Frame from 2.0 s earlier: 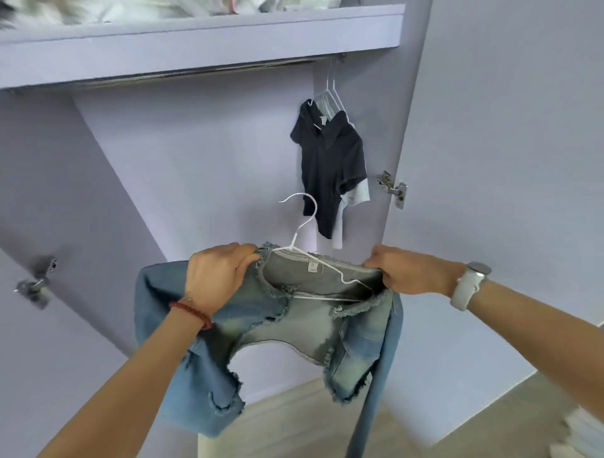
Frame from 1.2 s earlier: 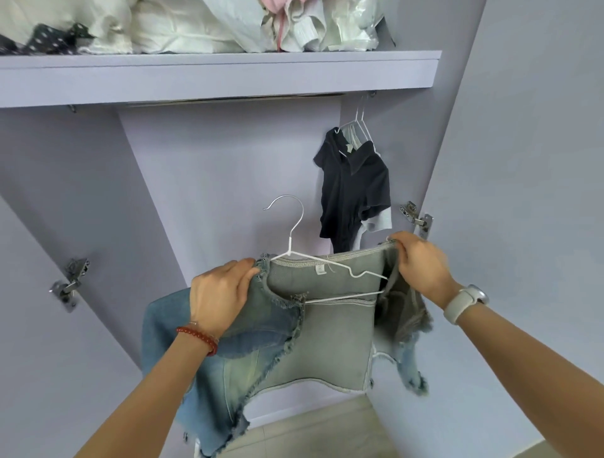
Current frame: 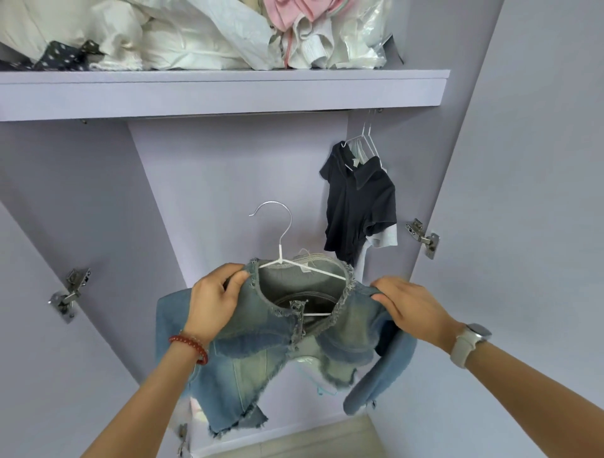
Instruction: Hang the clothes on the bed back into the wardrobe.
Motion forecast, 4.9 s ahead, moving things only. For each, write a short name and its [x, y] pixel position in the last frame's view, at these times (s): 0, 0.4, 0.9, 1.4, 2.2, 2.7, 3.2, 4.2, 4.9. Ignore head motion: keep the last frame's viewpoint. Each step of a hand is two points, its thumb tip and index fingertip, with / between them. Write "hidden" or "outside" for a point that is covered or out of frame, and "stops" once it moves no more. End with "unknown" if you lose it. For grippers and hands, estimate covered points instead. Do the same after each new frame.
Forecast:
frayed denim jacket on hanger: [293, 335] [313, 326] [348, 202] [350, 222] hidden hidden hidden hidden hidden
left hand: [242, 270]/[247, 274] [263, 248]/[262, 237] [303, 133]/[304, 95] [313, 154]/[313, 118] outside unknown
right hand: [373, 291]/[372, 289] [387, 271]/[385, 275] [379, 162]/[378, 171] [367, 177]/[373, 169] outside unknown

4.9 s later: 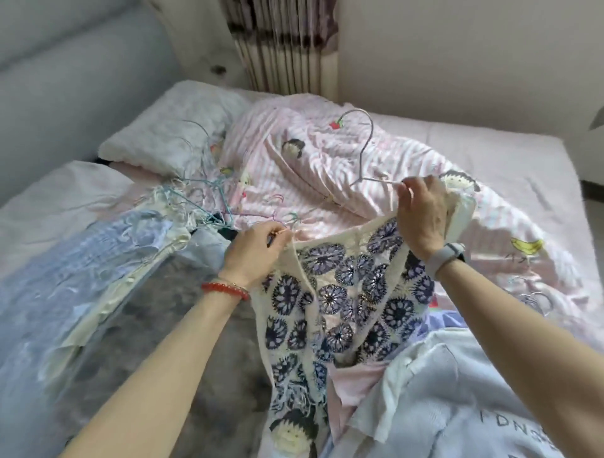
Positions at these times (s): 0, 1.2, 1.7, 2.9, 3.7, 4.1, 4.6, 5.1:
grey lettered sweater on purple hanger: [481, 406] [481, 406] [481, 406] [481, 406] [481, 406] [481, 406] [481, 406] outside

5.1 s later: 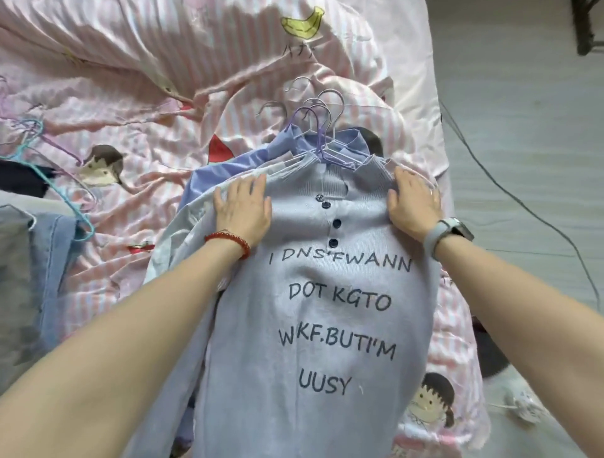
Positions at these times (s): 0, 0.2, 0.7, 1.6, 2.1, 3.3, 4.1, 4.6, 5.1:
grey lettered sweater on purple hanger: [326, 302] [326, 303] [317, 344] outside hidden hidden hidden hidden hidden
left hand: [264, 196]/[260, 172] [269, 202]/[265, 183] [245, 309]/[245, 319] unknown
right hand: [392, 190]/[396, 170] [393, 196]/[399, 178] [372, 247]/[373, 224] unknown

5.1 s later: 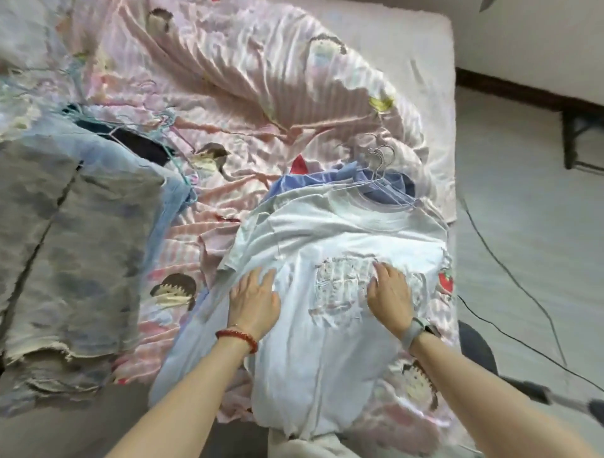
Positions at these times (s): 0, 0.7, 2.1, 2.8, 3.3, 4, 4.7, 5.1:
white embroidered long-sleeve shirt on hanger: [326, 297] [345, 290] outside outside hidden hidden outside outside
left hand: [274, 288]/[271, 263] [324, 205]/[320, 200] outside unknown
right hand: [373, 279]/[375, 262] [418, 227]/[419, 231] outside unknown

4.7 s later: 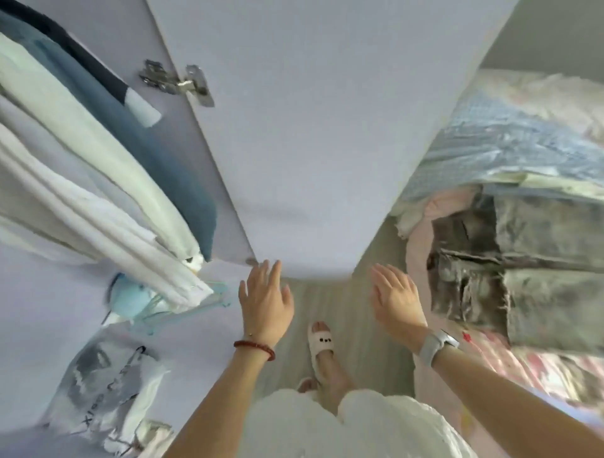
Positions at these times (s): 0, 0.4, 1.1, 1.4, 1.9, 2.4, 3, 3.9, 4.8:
pale paw-print T-shirt on hanger: outside outside outside outside outside outside [402, 363] [86, 309] [9, 205]
left hand: [282, 283]/[275, 257] [480, 367]/[482, 343] outside outside outside outside [319, 276]/[319, 273] unknown
right hand: [374, 287]/[369, 267] outside outside outside outside outside [516, 305]/[509, 305] outside/[15, 171] outside

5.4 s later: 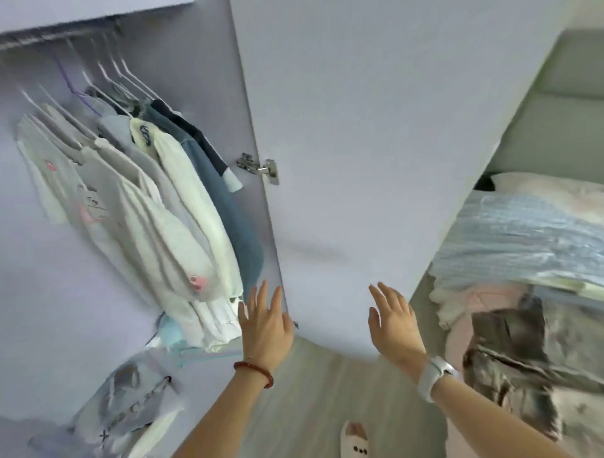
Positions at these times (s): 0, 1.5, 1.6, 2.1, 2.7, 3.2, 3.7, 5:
pink printed T-shirt on hanger: hidden outside outside outside outside [271, 394] [140, 371] [88, 238]
left hand: [284, 314]/[278, 288] outside outside outside [519, 400]/[511, 400] [156, 368]/[164, 362] outside [58, 263]/[19, 231]

